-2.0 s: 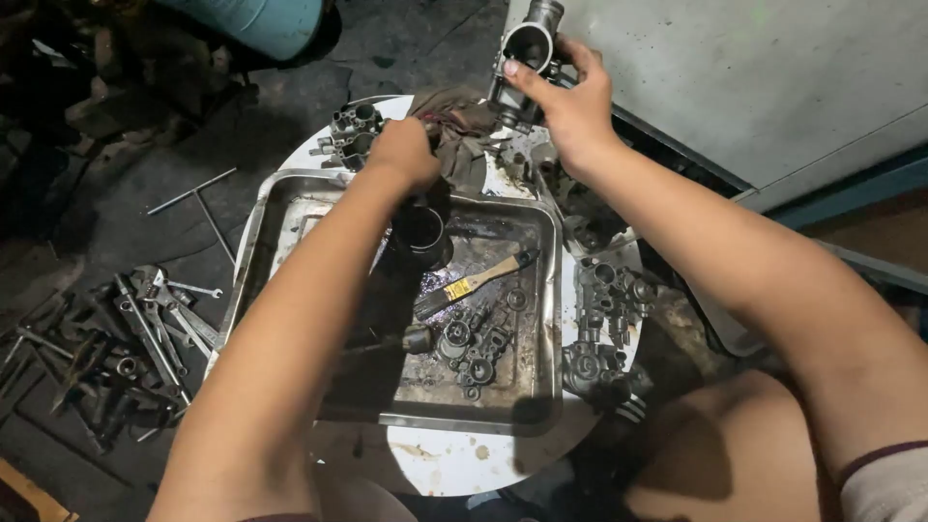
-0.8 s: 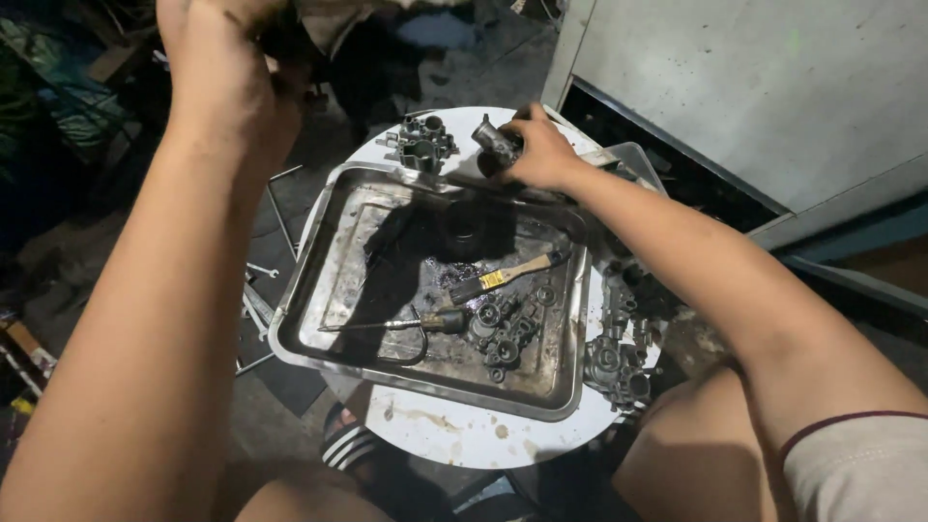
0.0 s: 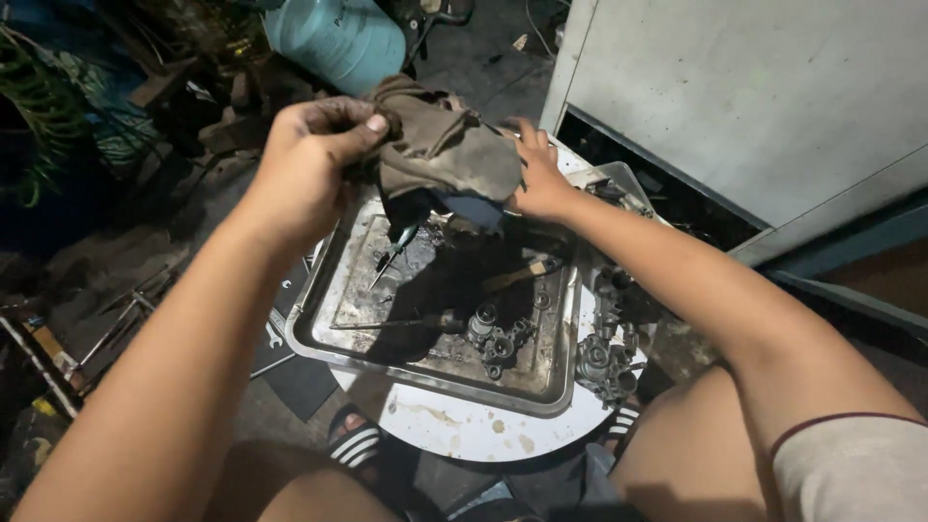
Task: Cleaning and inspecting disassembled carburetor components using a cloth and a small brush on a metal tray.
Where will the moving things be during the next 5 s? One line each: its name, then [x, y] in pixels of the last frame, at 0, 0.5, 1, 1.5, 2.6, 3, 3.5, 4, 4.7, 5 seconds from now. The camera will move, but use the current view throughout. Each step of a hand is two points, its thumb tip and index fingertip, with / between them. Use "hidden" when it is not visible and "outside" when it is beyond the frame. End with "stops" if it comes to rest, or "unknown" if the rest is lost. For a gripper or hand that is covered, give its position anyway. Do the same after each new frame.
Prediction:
dirty brown and maroon rag: [442, 152] [509, 136] [698, 147] [590, 253] [562, 270] [579, 243] [609, 228] [629, 222] [621, 224] [619, 222]
left hand: [385, 123]/[385, 123] [420, 163]/[423, 165] [504, 208]/[503, 193] [540, 236]/[543, 222] [545, 223]/[543, 208] [489, 205]/[497, 214] [409, 281]/[429, 270] [400, 271]/[418, 273] [356, 282]/[361, 277] [342, 277]/[361, 273]
right hand: [494, 189]/[485, 132] [592, 84]/[574, 71] [692, 77]/[685, 51] [577, 189]/[573, 174] [564, 212]/[557, 204] [609, 169]/[597, 172] [655, 137]/[645, 138] [684, 122]/[676, 147] [680, 126]/[667, 142] [677, 127]/[664, 143]

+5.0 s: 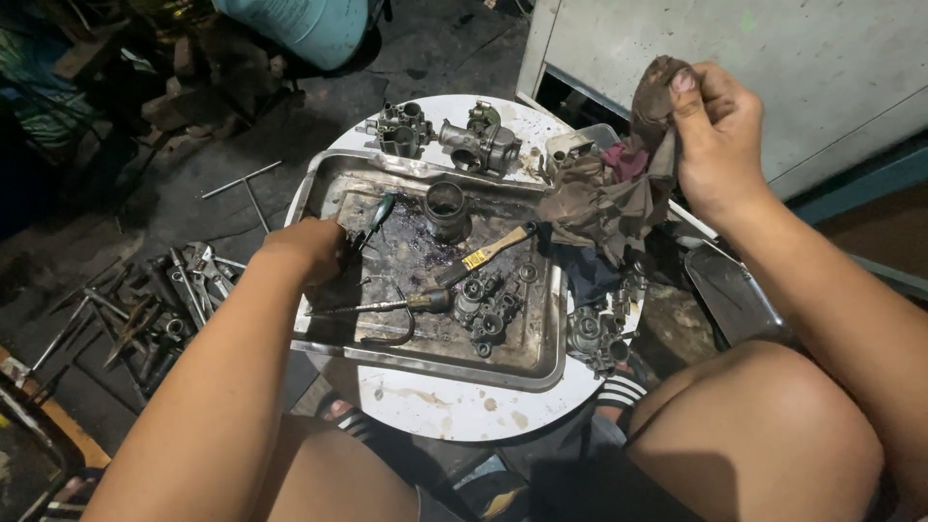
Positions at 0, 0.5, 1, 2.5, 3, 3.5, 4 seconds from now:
dirty brown and maroon rag: [615, 186] [621, 183] [601, 192] [554, 235] [558, 242] [549, 235] [547, 236]
left hand: [316, 260]/[337, 255] [342, 239]/[340, 220] [513, 213]/[504, 217] [519, 234]/[535, 205] [539, 207]/[530, 174] [552, 192]/[527, 164] [530, 195]/[502, 161]
right hand: [678, 76]/[662, 96] [682, 75]/[680, 114] [613, 129]/[609, 101] [561, 160]/[557, 181] [546, 186]/[549, 166] [549, 184]/[545, 171] [554, 174]/[545, 175]

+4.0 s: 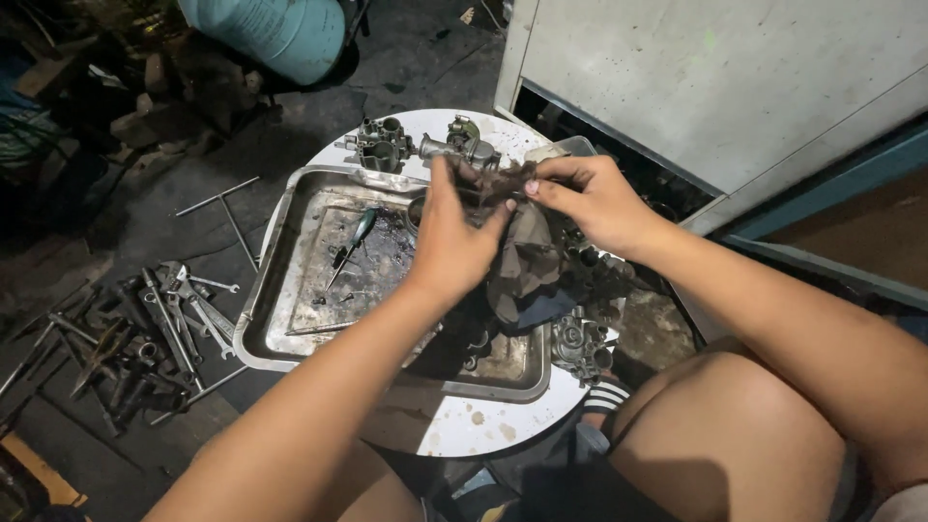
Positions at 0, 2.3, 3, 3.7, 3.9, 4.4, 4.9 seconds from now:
dirty brown and maroon rag: [525, 246] hidden [504, 133] [493, 147] stops
small wooden-handled paintbrush: [468, 264] [468, 264] [468, 264] [454, 266] [451, 254] [466, 133] [442, 170]
small dark open jar: [416, 215] [416, 215] [416, 215] [416, 215] [416, 215] [416, 211] [415, 187]
left hand: [506, 207]/[477, 175] [388, 224]/[390, 217] [366, 211]/[366, 205] [363, 212]/[364, 210] [396, 251]/[377, 203] [438, 244]/[417, 194] [437, 219]/[407, 168]

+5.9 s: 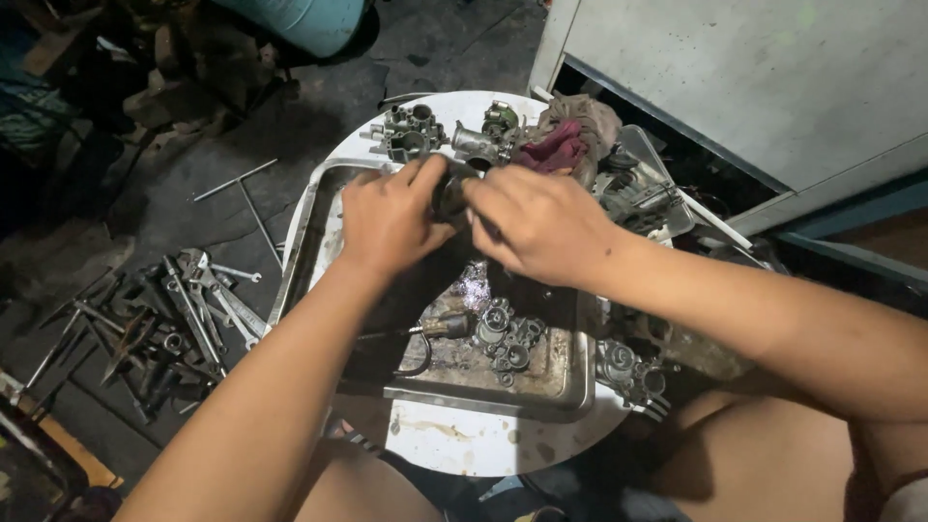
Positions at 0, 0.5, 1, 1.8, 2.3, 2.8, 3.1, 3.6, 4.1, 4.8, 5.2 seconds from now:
small wooden-handled paintbrush: [458, 194] [481, 183] [508, 153] [546, 163] [538, 257] [537, 258] [538, 254] [536, 260] [534, 257] [535, 249] [550, 201]
small dark open jar: [450, 194] [444, 190] [449, 191] [464, 225] [453, 246] stops
left hand: [445, 227]/[436, 175] [438, 228]/[435, 171] [463, 217]/[423, 160] [486, 257]/[448, 204] [462, 280]/[437, 224] [454, 289]/[433, 229] [451, 290]/[433, 224] [442, 285]/[430, 225] [437, 289]/[428, 228] [401, 286]/[407, 244] [434, 343]/[425, 315]
right hand: [473, 219]/[468, 198] [499, 171]/[489, 168] [545, 133]/[539, 130] [596, 114]/[602, 130] [552, 207]/[544, 200] [553, 207]/[543, 202] [551, 205]/[541, 202] [546, 211]/[535, 206] [546, 209]/[535, 202] [552, 204]/[544, 197] [588, 170]/[573, 171]

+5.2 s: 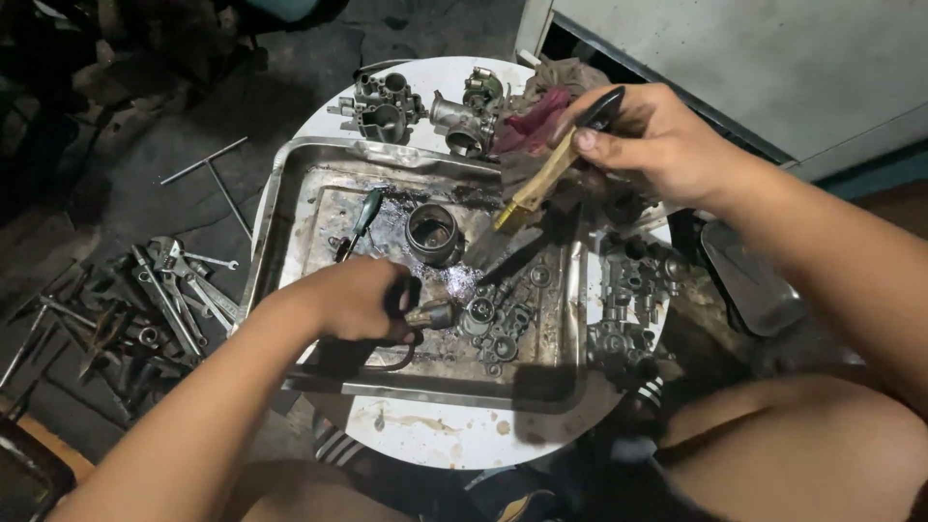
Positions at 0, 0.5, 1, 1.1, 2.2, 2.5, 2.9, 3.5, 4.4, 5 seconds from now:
small wooden-handled paintbrush: [534, 188] [528, 211] [522, 220] [522, 223] [552, 267] [543, 280] [526, 293] [521, 307] [524, 286] [520, 289]
left hand: [414, 342]/[404, 310] [456, 337]/[471, 281] [463, 337]/[467, 291] [461, 337]/[465, 298] [457, 353]/[448, 287] [472, 357]/[461, 293] [469, 348]/[461, 297] [494, 371]/[461, 324] [492, 336]/[481, 298] [483, 315]/[485, 304]
right hand: [577, 151]/[560, 152] [550, 169]/[541, 182] [531, 197]/[535, 211] [532, 203]/[531, 213] [579, 263]/[566, 249] [561, 276]/[548, 265] [549, 284]/[541, 277] [531, 284]/[525, 279] [536, 254]/[528, 256] [537, 266]/[529, 266]

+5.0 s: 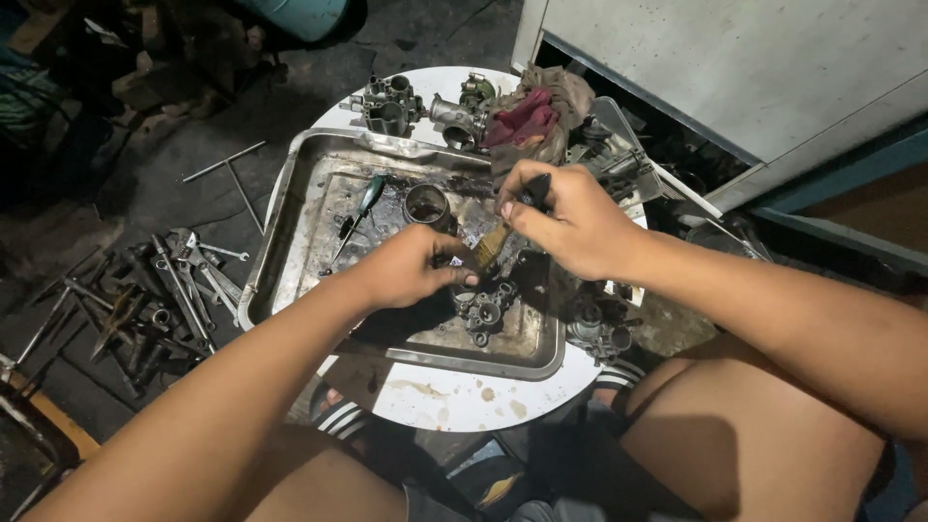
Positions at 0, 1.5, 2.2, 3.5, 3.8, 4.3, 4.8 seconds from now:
small wooden-handled paintbrush: [496, 235] [493, 228] [504, 211] [473, 206] stops
tiny metal carburetor piece: [467, 268] [464, 262] hidden [471, 243] [481, 252] [468, 268] [464, 268]
left hand: [469, 276]/[471, 269] [472, 282]/[467, 264] [404, 267]/[411, 266] [463, 253]/[465, 237] [451, 257]/[453, 240] [442, 278]/[446, 262] [454, 277]/[452, 258]
right hand: [510, 212]/[504, 216] [507, 188]/[504, 185] [541, 214]/[535, 197] [480, 245]/[476, 228] [487, 244]/[474, 239] [474, 265]/[464, 260] [466, 268]/[456, 258]

